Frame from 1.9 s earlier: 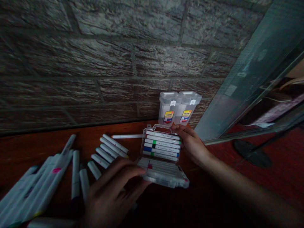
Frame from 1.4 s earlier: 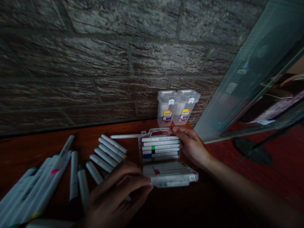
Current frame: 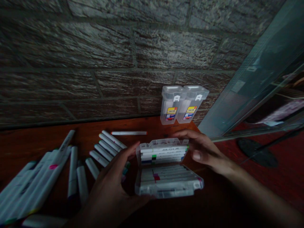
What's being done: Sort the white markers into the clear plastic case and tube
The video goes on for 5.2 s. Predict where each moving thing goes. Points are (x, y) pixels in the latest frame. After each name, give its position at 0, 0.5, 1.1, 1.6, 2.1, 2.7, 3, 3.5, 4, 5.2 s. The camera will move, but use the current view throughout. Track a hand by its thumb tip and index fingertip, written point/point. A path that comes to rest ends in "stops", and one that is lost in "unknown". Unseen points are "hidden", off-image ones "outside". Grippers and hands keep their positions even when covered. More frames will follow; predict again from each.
clear plastic marker case with handle: (166, 168) (166, 167) (164, 163) (163, 162) (162, 167) (162, 169) (159, 170) (158, 173) (158, 177) (148, 149)
right hand: (192, 154)/(174, 137) (195, 200)/(173, 134) (185, 179)/(172, 144) (182, 168)/(175, 156) (182, 169)/(175, 157) (181, 170)/(175, 165) (177, 166)/(169, 161) (173, 156)/(172, 146) (174, 157)/(172, 152) (163, 157)/(159, 148)

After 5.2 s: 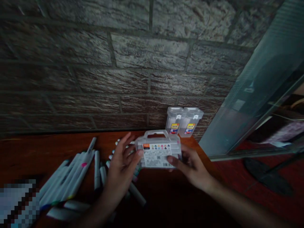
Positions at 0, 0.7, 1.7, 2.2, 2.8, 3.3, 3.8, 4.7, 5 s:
clear plastic marker case with handle: (158, 153) (154, 158) (154, 153) (154, 146) (156, 146) (154, 147) (153, 148) (154, 164) (154, 165)
left hand: (141, 148)/(131, 133) (139, 148)/(145, 146) (140, 149)/(143, 146) (136, 150)/(139, 139) (137, 151)/(141, 140) (138, 152)/(139, 141) (137, 149)/(138, 141) unknown
right hand: (169, 158)/(165, 153) (173, 146)/(170, 138) (168, 148)/(166, 145) (169, 148)/(166, 141) (170, 150)/(166, 141) (170, 149)/(165, 142) (170, 148)/(165, 144) (171, 148)/(164, 153) (170, 147)/(162, 154)

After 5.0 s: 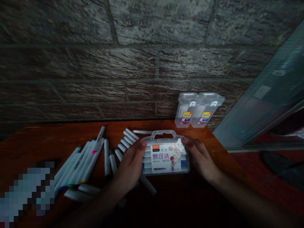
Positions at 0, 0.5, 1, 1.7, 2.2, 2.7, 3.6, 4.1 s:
clear plastic marker case with handle: (165, 156) (165, 155) (168, 143) (165, 139) (165, 139) (163, 140) (164, 137) (164, 140)
left hand: (145, 139)/(154, 142) (148, 138)/(155, 143) (152, 151)/(146, 128) (149, 151)/(144, 124) (149, 144)/(144, 123) (145, 136)/(143, 123) (146, 137)/(147, 127) (147, 139)/(149, 133)
right hand: (183, 138)/(173, 144) (181, 138)/(172, 145) (184, 140)/(180, 127) (187, 151)/(182, 118) (183, 147)/(182, 118) (179, 141)/(180, 119) (182, 135)/(177, 123) (182, 140)/(175, 128)

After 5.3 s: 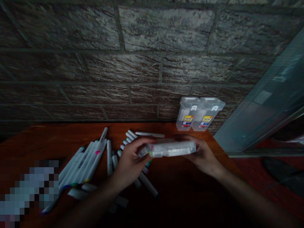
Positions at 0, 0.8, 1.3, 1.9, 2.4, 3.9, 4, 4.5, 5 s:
clear plastic marker case with handle: (170, 149) (172, 146) (173, 138) (172, 133) (170, 140) (169, 142) stops
left hand: (155, 153)/(157, 143) (156, 150)/(154, 135) (157, 148)/(156, 138) (156, 149)/(153, 134) (155, 142)/(154, 138) (149, 142)/(151, 137) stops
right hand: (178, 152)/(176, 141) (182, 151)/(178, 140) (179, 144)/(180, 137) (180, 140)/(176, 136) (185, 138)/(178, 137) (188, 136)/(181, 128) stops

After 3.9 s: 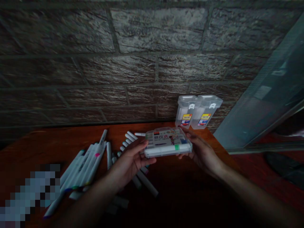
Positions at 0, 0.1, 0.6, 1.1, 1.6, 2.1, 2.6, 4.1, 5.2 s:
left hand: (148, 143)/(150, 138) (148, 142)/(150, 136) (149, 143)/(151, 136) (149, 143)/(150, 136) (149, 143)/(150, 136) (150, 145)/(150, 138) (152, 146)/(152, 140) (171, 173)/(152, 133) (149, 144)/(153, 133)
right hand: (186, 135)/(178, 127) (186, 135)/(178, 128) (186, 136)/(178, 128) (186, 136)/(178, 127) (186, 136)/(178, 127) (185, 136)/(178, 127) (183, 140)/(179, 128) (172, 160)/(171, 143) (183, 145)/(175, 142)

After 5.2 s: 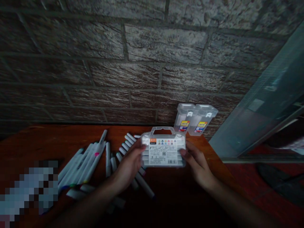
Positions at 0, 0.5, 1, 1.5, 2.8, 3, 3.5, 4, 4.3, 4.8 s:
clear plastic marker case with handle: (163, 149) (164, 148) (164, 146) (165, 148) (165, 152) (164, 152) (164, 147) (163, 142) (164, 143) (166, 145)
left hand: (149, 146)/(154, 136) (149, 143)/(153, 137) (148, 143)/(148, 134) (153, 157)/(155, 139) (151, 160)/(153, 146) (151, 160)/(152, 145) (150, 158)/(153, 141) (150, 146)/(149, 136) (152, 146)/(151, 135) (154, 148)/(154, 136)
right hand: (181, 150)/(173, 146) (181, 146)/(175, 139) (179, 144)/(173, 143) (179, 152)/(174, 140) (179, 159)/(175, 151) (178, 159)/(175, 151) (177, 154)/(174, 146) (177, 148)/(174, 141) (178, 145)/(174, 142) (178, 146)/(174, 144)

